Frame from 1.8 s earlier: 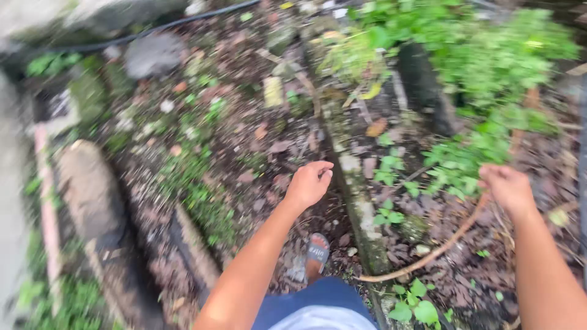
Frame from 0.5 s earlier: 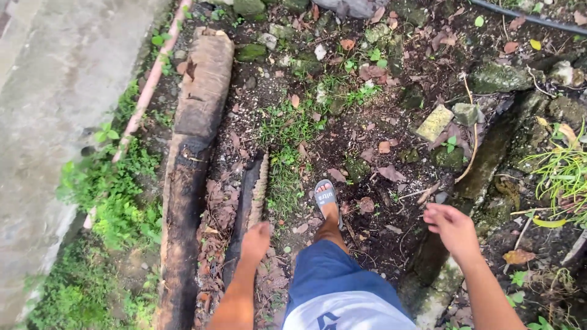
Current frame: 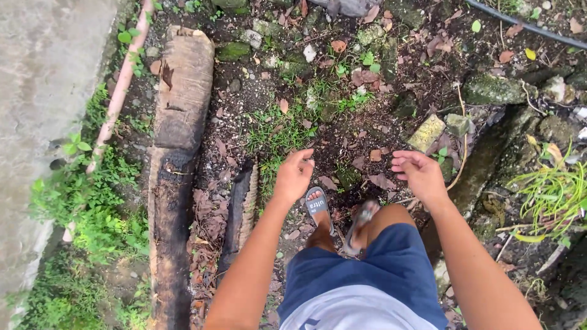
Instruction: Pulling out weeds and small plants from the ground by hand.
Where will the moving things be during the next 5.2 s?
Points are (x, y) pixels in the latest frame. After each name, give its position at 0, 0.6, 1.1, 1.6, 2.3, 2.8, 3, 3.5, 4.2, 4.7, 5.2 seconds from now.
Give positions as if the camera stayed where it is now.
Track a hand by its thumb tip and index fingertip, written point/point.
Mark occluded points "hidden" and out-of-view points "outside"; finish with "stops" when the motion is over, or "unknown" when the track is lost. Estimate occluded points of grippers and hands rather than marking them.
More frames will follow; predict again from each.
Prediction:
bunch of leafy vine weeds: (354, 101) (354, 101) (354, 101) (351, 113) (354, 112) (361, 111) (361, 116) (352, 121) (351, 125) (352, 125) (356, 128)
left hand: (312, 162)/(311, 151) (325, 138)/(323, 131) (334, 121)/(332, 117) (334, 111)/(334, 107) (343, 107)/(344, 103) (347, 114)/(349, 114) (353, 115)/(356, 118) (345, 115)/(349, 116) (344, 119)/(348, 121) (345, 120)/(348, 121) (354, 119)/(359, 121)
right hand: (402, 162)/(394, 156) (386, 122)/(378, 118) (353, 108)/(352, 100) (356, 110)/(352, 107) (354, 109)/(356, 106) (355, 109)/(355, 110) (355, 113)/(355, 113) (367, 97)/(368, 97) (369, 94)/(368, 92) (378, 99)/(378, 97) (354, 121)/(354, 117)

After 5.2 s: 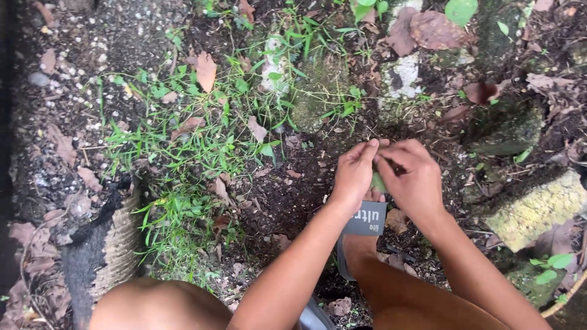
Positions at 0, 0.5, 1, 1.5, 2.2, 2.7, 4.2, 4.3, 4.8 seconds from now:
bunch of leafy vine weeds: (377, 176) (334, 158) (333, 170) (329, 174) (271, 143) (154, 170) (204, 106) (212, 94) (229, 86)
left hand: (374, 144)/(385, 150) (322, 133)/(336, 141) (325, 142)/(336, 151) (320, 147)/(332, 156) (258, 118)/(269, 114) (127, 156)/(144, 149) (264, 102)/(262, 90) (274, 93)/(267, 81) (273, 97)/(272, 83)
right hand: (378, 159)/(379, 149) (369, 113)/(374, 99) (369, 114)/(372, 109) (377, 135)/(379, 131) (316, 195)/(314, 186) (288, 196)/(279, 183) (316, 161)/(308, 157) (317, 162)/(309, 157) (321, 159)/(314, 153)

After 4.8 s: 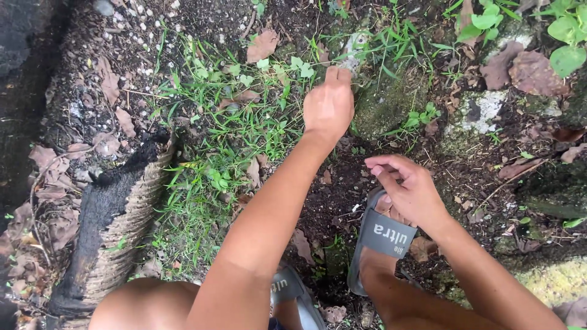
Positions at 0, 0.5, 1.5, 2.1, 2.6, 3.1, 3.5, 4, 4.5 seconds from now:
bunch of leafy vine weeds: (298, 70) (302, 65) (280, 71) (289, 119) (299, 126) (290, 123) (301, 128) (307, 134) (307, 134)
small green weed sprig: (419, 118) (419, 118) (419, 118) (425, 115) (432, 118) (463, 104) (442, 137) (414, 145) (430, 138)
left hand: (338, 94)/(342, 79) (368, 92)/(357, 80) (289, 70)/(283, 61) (301, 120)/(299, 117) (313, 124)/(310, 120) (300, 122)/(298, 119) (313, 126)/(311, 127) (317, 134)/(314, 131) (318, 132)/(316, 130)
right hand: (375, 171)/(367, 162) (376, 170)/(368, 163) (450, 118)/(442, 112) (421, 118)/(425, 107) (435, 120)/(430, 109) (460, 108)/(460, 99) (444, 136)/(434, 128) (410, 144)/(412, 134) (425, 138)/(425, 132)

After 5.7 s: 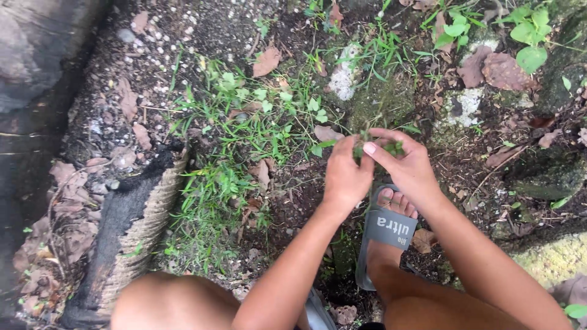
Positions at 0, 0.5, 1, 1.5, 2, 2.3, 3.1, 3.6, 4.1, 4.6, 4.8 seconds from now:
bunch of leafy vine weeds: (365, 145) (393, 127) hidden hidden hidden hidden hidden hidden hidden hidden hidden
left hand: (365, 151)/(362, 138) (425, 175)/(400, 126) unknown
right hand: (371, 147)/(369, 134) (406, 156)/(414, 130) unknown

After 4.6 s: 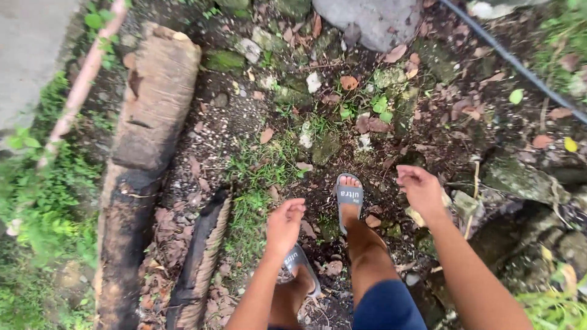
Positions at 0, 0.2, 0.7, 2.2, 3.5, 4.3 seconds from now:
broad-leaved weed bunch: (381, 108) (381, 108) (381, 108) (381, 108) (381, 108) (363, 102)
grass tuft with dry brown leaf: (349, 83) (349, 83) (349, 83) (347, 84) (328, 72) (305, 115)
left hand: (297, 209)/(302, 200) (329, 165)/(330, 160) (336, 147)/(338, 144) (357, 97)/(347, 99) (326, 82)/(325, 81) (307, 125)/(309, 126)
right hand: (405, 178)/(399, 168) (393, 142)/(386, 138) (391, 115)/(393, 107) (341, 133)/(340, 134) (346, 136)/(342, 135) (370, 102)/(369, 102)

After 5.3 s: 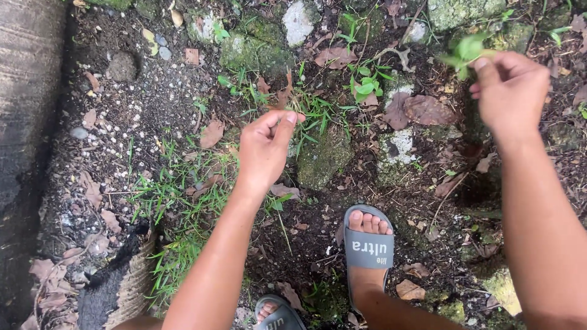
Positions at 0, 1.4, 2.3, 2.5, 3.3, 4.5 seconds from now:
broad-leaved weed bunch: (466, 53) (378, 86) (371, 73) (365, 78) (394, 81) (433, 114)
grass tuft with dry brown leaf: (288, 97) (275, 103) (282, 97) (280, 98) (271, 100) outside
left hand: (292, 117)/(300, 120) (284, 121)/(292, 123) (290, 115)/(298, 117) (287, 117)/(296, 119) (279, 119)/(287, 121) (374, 23)/(365, 22)
right hand: (483, 58)/(475, 56) (373, 71)/(370, 64) (373, 54)/(379, 48) (364, 53)/(372, 47) (395, 65)/(407, 65) (439, 114)/(432, 102)

